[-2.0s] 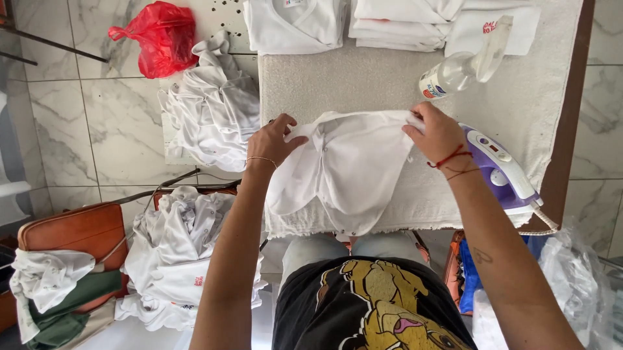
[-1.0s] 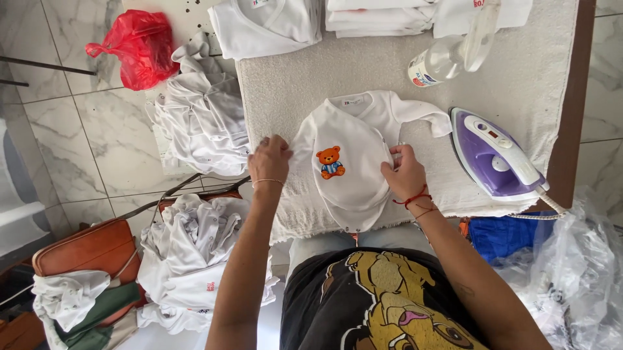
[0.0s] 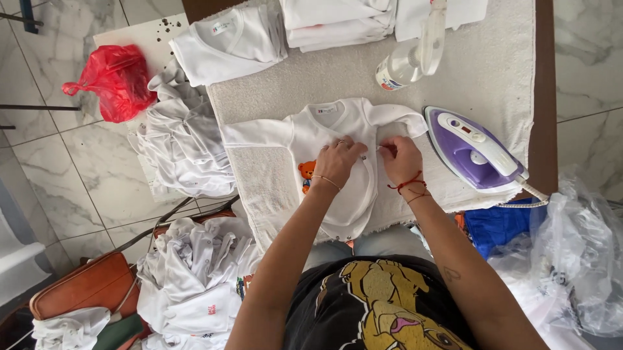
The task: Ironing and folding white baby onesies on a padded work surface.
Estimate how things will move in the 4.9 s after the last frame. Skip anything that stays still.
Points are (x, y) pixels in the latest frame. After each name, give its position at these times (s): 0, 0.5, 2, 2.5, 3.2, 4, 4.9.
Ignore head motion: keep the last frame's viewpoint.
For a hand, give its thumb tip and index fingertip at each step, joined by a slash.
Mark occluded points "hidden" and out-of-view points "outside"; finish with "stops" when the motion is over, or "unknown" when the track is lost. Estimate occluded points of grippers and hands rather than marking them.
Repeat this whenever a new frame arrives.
left hand: (355, 154)/(360, 151) (372, 151)/(366, 146) (360, 132)/(363, 133) (343, 228)/(336, 216) (335, 226)/(329, 225) (335, 228)/(335, 221) (339, 217)/(335, 214)
right hand: (384, 148)/(383, 145) (379, 144)/(374, 141) (378, 144)/(376, 139) (349, 248)/(354, 239) (346, 248)/(351, 247) (350, 237)/(352, 236) (345, 216)/(347, 212)

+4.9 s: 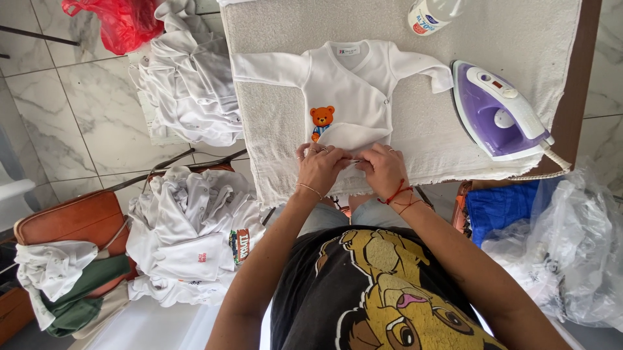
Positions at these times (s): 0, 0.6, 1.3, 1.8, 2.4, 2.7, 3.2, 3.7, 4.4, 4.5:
left hand: (350, 162)/(345, 159) (343, 168)/(334, 166) (347, 165)/(338, 157) (344, 162)/(337, 159) (340, 162)/(337, 159) (336, 160)/(333, 159) (347, 164)/(332, 159) (335, 161)/(329, 159) stops
right hand: (356, 164)/(358, 159) (353, 163)/(359, 162) (355, 159)/(358, 157) (354, 159)/(357, 156) (353, 162)/(358, 159) (353, 160)/(357, 157) (352, 160)/(357, 156) (341, 163)/(343, 153) (337, 159)/(340, 147) (336, 158)/(339, 146)

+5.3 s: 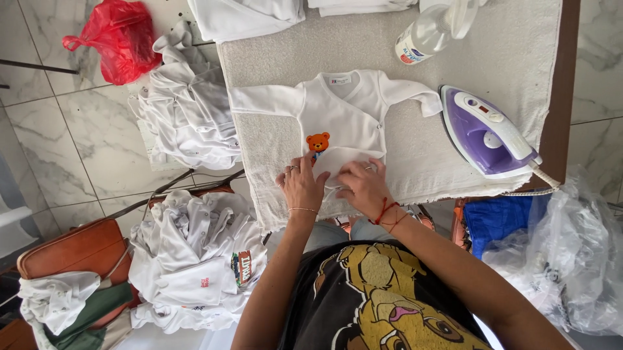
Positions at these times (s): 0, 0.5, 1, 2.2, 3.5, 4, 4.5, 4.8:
white baby onesie with teddy bear print: (343, 129) (345, 135) (352, 138) (328, 144) stops
left hand: (326, 175)/(313, 157) (302, 178)/(312, 171) (256, 107)/(263, 106) (325, 176)/(333, 170) (348, 212)/(347, 187) (349, 221)/(357, 196) (345, 219)/(356, 198) (344, 219)/(355, 198)
right hand: (332, 195)/(340, 182) (387, 161)/(389, 159) (457, 88)/(455, 87) (339, 206)/(331, 201) (368, 201)/(354, 185) (362, 201)/(364, 196) (358, 182)/(360, 183) (353, 178)/(359, 181)

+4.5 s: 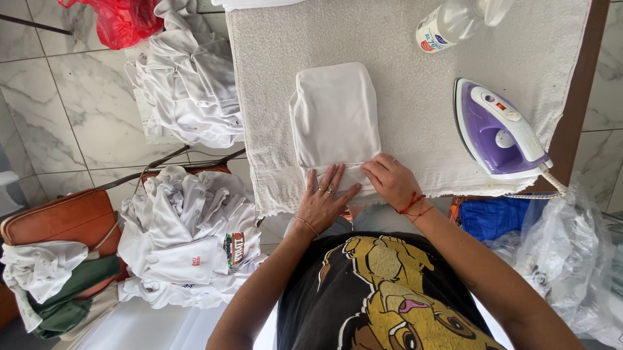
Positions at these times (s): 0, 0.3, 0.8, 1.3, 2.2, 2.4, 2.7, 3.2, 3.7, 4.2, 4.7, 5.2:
white baby onesie with teddy bear print: (336, 126) (336, 126) (337, 126) (337, 130) (343, 149) (340, 154) (337, 153) (340, 155) (341, 154) (338, 149) (335, 153) (339, 132)
left hand: (346, 206)/(360, 185) (345, 206)/(360, 185) (344, 205)/(360, 184) (338, 175)/(339, 164) (295, 128)/(305, 130) (294, 156)/(310, 155) (323, 192)/(322, 186) (304, 121)/(294, 119) (302, 127)/(293, 122) (328, 168)/(334, 142) (317, 187)/(317, 179) (297, 120)/(290, 119)
right hand: (364, 169)/(366, 170) (359, 165)/(364, 168) (379, 181)/(379, 180) (392, 150)/(398, 156) (376, 115)/(372, 110) (385, 139)/(378, 138) (385, 183)/(363, 177) (371, 122)/(359, 116) (375, 119)/(379, 118) (372, 152)/(351, 144) (367, 182)/(360, 175) (374, 119)/(379, 119)

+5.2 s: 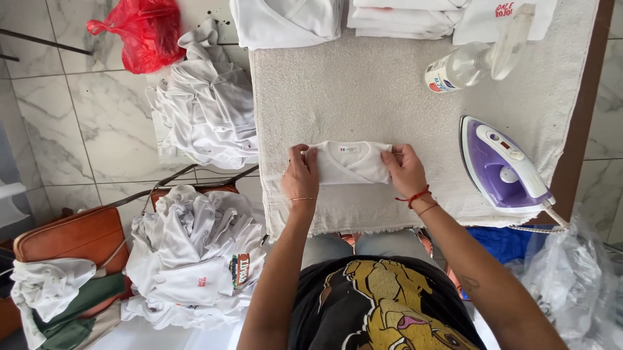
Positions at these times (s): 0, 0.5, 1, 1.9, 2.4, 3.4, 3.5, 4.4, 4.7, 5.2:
white baby onesie with teddy bear print: (351, 162) (346, 161) (348, 166) (286, 16) stops
white long-sleeved baby onesie: hidden hidden hidden hidden (199, 120) (191, 235) (260, 230) (364, 220) (347, 167) (353, 160)
left hand: (313, 151)/(306, 150) (344, 169)/(331, 140) (325, 169)/(309, 171) (205, 96)/(205, 92) (208, 123)/(211, 132) (256, 249)/(218, 244) (266, 294)/(232, 265) (317, 180)/(295, 179) (331, 154)/(330, 146) (336, 137)/(329, 133)
right hand: (385, 152)/(390, 152) (344, 171)/(347, 143) (358, 163)/(377, 159) (309, 57)/(305, 50) (289, 181)/(287, 174) (250, 269)/(252, 227) (281, 262)/(279, 234) (437, 179)/(445, 183) (407, 145)/(431, 122) (452, 113)/(448, 106)

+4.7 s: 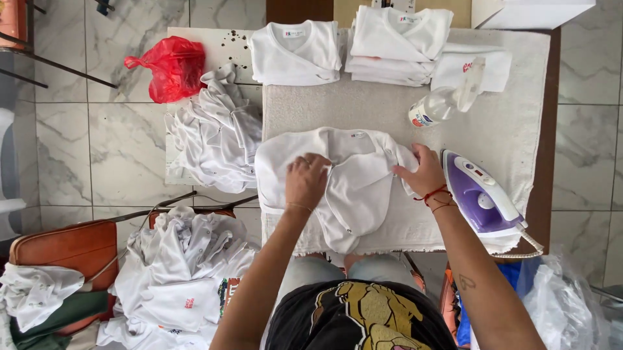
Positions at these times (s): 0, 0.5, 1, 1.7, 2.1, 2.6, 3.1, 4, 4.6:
white long-sleeved baby onesie: (341, 183) (346, 176) (334, 170) (334, 173) (345, 184) (352, 184) (357, 179) (334, 179) (336, 179)
purple and white iron: (482, 192) (482, 192) (482, 192) (482, 192) (482, 192) (482, 192) (482, 192) (374, 176) (377, 207)
left hand: (327, 170)/(327, 162) (332, 158)/(326, 155) (359, 238)/(354, 223) (354, 237)/(350, 230) (361, 266)/(362, 264) (391, 150)/(378, 150) (380, 153)/(371, 142) (336, 165)/(330, 164) (321, 178)/(321, 173)
right hand: (393, 166)/(413, 148) (428, 137)/(425, 131) (390, 197)/(391, 188) (380, 197)/(383, 189) (401, 217)/(395, 212) (389, 221)/(391, 217) (493, 184)/(520, 177) (373, 178)/(389, 156) (368, 212)/(362, 190)

